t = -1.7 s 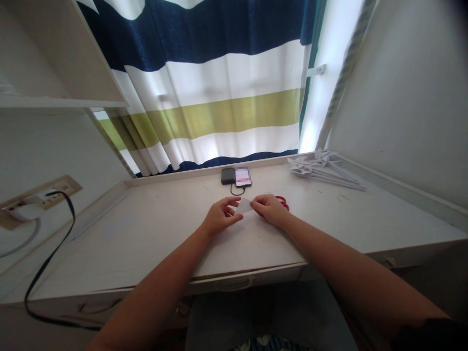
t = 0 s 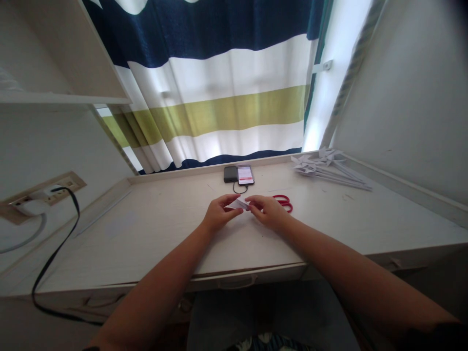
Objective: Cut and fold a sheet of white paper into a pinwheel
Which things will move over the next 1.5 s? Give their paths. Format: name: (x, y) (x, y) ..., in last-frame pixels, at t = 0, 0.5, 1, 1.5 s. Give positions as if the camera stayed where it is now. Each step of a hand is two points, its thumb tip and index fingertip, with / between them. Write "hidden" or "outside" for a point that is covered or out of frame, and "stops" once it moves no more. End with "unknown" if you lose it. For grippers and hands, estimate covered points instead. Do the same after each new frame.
left hand: (243, 211)/(241, 196) (241, 209)/(240, 198) (246, 212)/(244, 201) (233, 201)/(232, 204)

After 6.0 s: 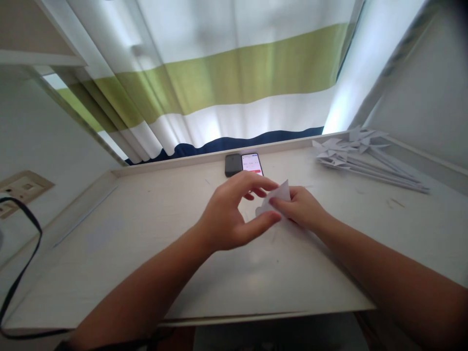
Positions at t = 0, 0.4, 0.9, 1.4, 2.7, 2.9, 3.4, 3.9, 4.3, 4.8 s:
small white paper square: (275, 199) (254, 194) (253, 203) (248, 189) (244, 190) (244, 190) stops
red-handled scissors: hidden hidden hidden (288, 208) (300, 210) stops
left hand: (278, 223)/(273, 199) (250, 192)/(251, 191) (252, 195)/(253, 201) (253, 198)/(251, 193) (248, 194)/(247, 191) (249, 195)/(248, 192) (252, 195)/(250, 193) stops
right hand: (273, 200)/(270, 202) (265, 205)/(267, 212) (265, 206)/(277, 213) (292, 212)/(293, 208) (294, 225)/(303, 214) (294, 224)/(303, 214) (293, 224)/(303, 214) (292, 225)/(303, 215) (292, 225)/(303, 215) (294, 229)/(303, 215)

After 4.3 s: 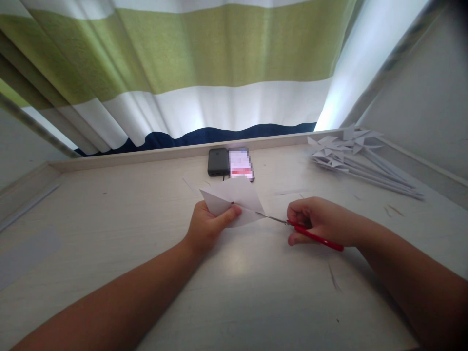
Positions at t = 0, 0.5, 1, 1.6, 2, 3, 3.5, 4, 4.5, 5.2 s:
small white paper square: (233, 202) (234, 203) (236, 205) (236, 205) (235, 204) (235, 203) (231, 195) (233, 197) (243, 202) (228, 181)
red-handled scissors: (293, 224) (294, 226) (291, 227) (290, 229) (288, 228) (288, 228) (293, 207) (293, 202) (290, 202) (290, 207)
left hand: (239, 209)/(238, 204) (241, 211)/(239, 205) (244, 212)/(240, 207) (245, 214)/(242, 207) (246, 212)/(241, 206) (243, 212)/(241, 207) (236, 204)/(237, 201) (240, 206)/(239, 202) (246, 212)/(245, 208) (228, 192)/(229, 202)
right hand: (289, 246)/(300, 231) (291, 250)/(300, 230) (286, 248)/(298, 233) (287, 253)/(296, 234) (280, 249)/(293, 234) (278, 246)/(293, 233) (280, 217)/(298, 211) (276, 216)/(292, 209) (270, 214)/(286, 205) (273, 218)/(289, 215)

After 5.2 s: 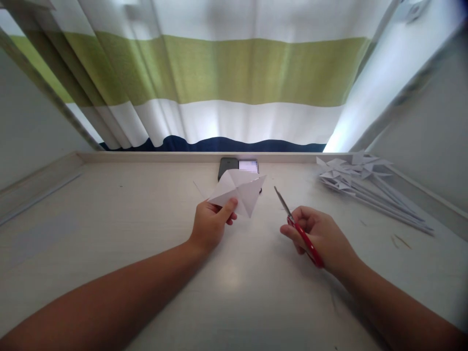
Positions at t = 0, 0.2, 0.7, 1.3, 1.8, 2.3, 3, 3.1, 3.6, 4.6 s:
small white paper square: (237, 189) (228, 183) (234, 185) (241, 191) (241, 191) (240, 190) (239, 190) (239, 190) (244, 195) (246, 198)
red-handled scissors: (295, 222) (288, 235) (285, 238) stops
left hand: (237, 200)/(235, 210) (234, 195)/(232, 198) (242, 201)/(238, 202) (250, 207)/(246, 209) (248, 207)/(245, 209) (247, 207)/(244, 209) (246, 207)/(243, 210) (246, 207)/(243, 210) (252, 212)/(248, 215) (253, 215)/(247, 218)
right hand: (277, 231)/(293, 231) (268, 246)/(289, 240) (266, 254)/(285, 240) (267, 249)/(284, 244) (267, 249)/(283, 244) (267, 249)/(284, 243) (268, 250)/(286, 243) (268, 250)/(287, 244) (267, 255)/(286, 244) (266, 249)/(286, 244)

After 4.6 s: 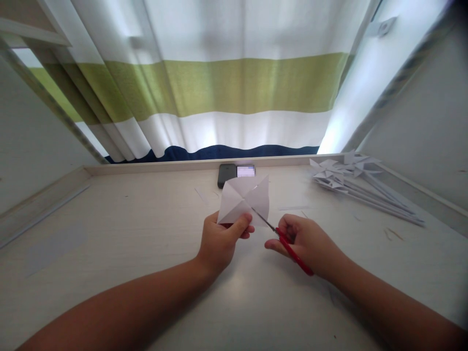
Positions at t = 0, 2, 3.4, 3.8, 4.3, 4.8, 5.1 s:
small white paper square: (244, 200) (236, 206) (248, 217) (249, 215) (231, 198) (221, 193) (211, 190)
red-handled scissors: (281, 235) (318, 260) hidden hidden (286, 234) (277, 234) (268, 241)
left hand: (252, 214)/(247, 219) (230, 201)/(229, 197) (244, 225)/(241, 218) (246, 228)/(241, 221) (232, 212)/(227, 205) (222, 206)/(221, 202) (216, 201)/(214, 200)
right hand: (266, 247)/(285, 241) outside/(307, 298) (259, 226)/(257, 215) (261, 219)/(263, 209) (289, 225)/(290, 225) (279, 234)/(280, 229) (260, 240)/(263, 237)

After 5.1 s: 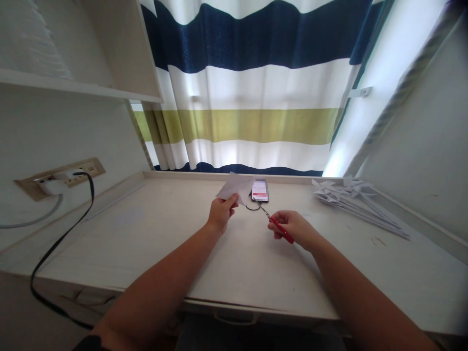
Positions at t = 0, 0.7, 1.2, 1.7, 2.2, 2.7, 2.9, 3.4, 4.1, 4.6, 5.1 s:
right hand: (267, 226)/(270, 227) (264, 232)/(271, 241) (262, 229)/(271, 241) (262, 229)/(270, 242) (261, 231)/(266, 238) (258, 233)/(266, 239) stops

